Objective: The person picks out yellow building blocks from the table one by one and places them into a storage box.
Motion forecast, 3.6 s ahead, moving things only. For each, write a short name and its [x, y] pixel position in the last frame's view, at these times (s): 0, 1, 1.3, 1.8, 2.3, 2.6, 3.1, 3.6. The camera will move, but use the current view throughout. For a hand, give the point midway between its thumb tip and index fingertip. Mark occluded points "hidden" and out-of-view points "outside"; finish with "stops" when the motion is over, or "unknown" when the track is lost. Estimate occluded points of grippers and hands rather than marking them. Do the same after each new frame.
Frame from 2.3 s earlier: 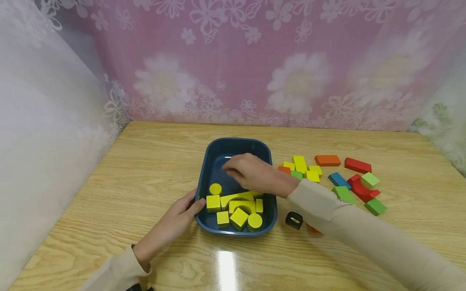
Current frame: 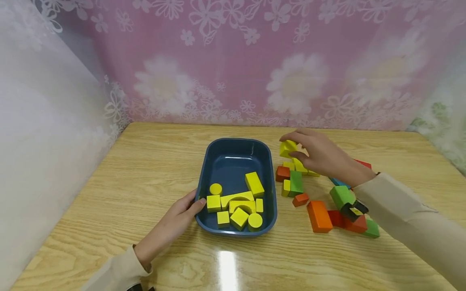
yellow cube block: [288, 149] [253, 166] stops
yellow square block: [312, 172] [312, 172] [312, 172] [312, 172] [312, 172] [314, 170] [311, 165] [270, 151]
right hand: [290, 151] [257, 165] [264, 158] [310, 164] [317, 168] [316, 169] [312, 163] [273, 149]

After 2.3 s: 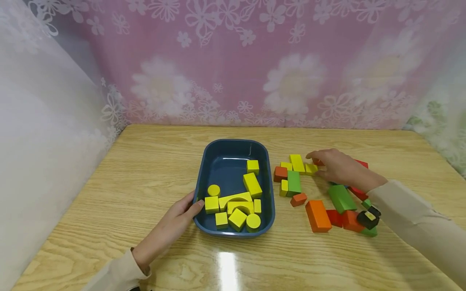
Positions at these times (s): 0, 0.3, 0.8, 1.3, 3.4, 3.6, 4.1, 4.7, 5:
yellow square block: [311, 169] [311, 169] [309, 165] [268, 151] [229, 187] stops
long yellow block: [297, 162] [297, 162] [297, 162] [297, 162] [295, 162] [295, 166] [293, 160] [275, 150] [279, 146]
right hand: [315, 167] [313, 168] [310, 163] [270, 149] [298, 165] [295, 169] [292, 162] [274, 152] [278, 147]

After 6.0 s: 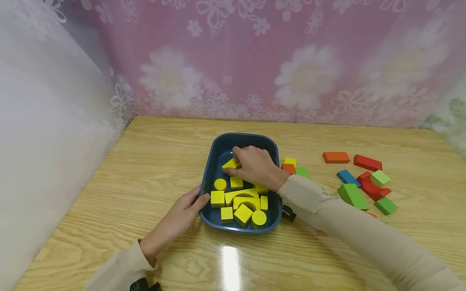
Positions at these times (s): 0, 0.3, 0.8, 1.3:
long yellow block: [232, 164] [228, 174] stops
right hand: [235, 167] [230, 158] [232, 161] unknown

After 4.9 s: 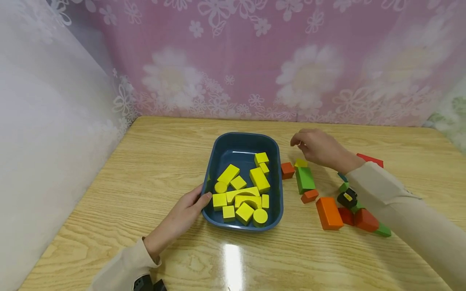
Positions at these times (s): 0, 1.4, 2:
small yellow cube block: [301, 163] [243, 164] hidden
right hand: [299, 151] [243, 165] unknown

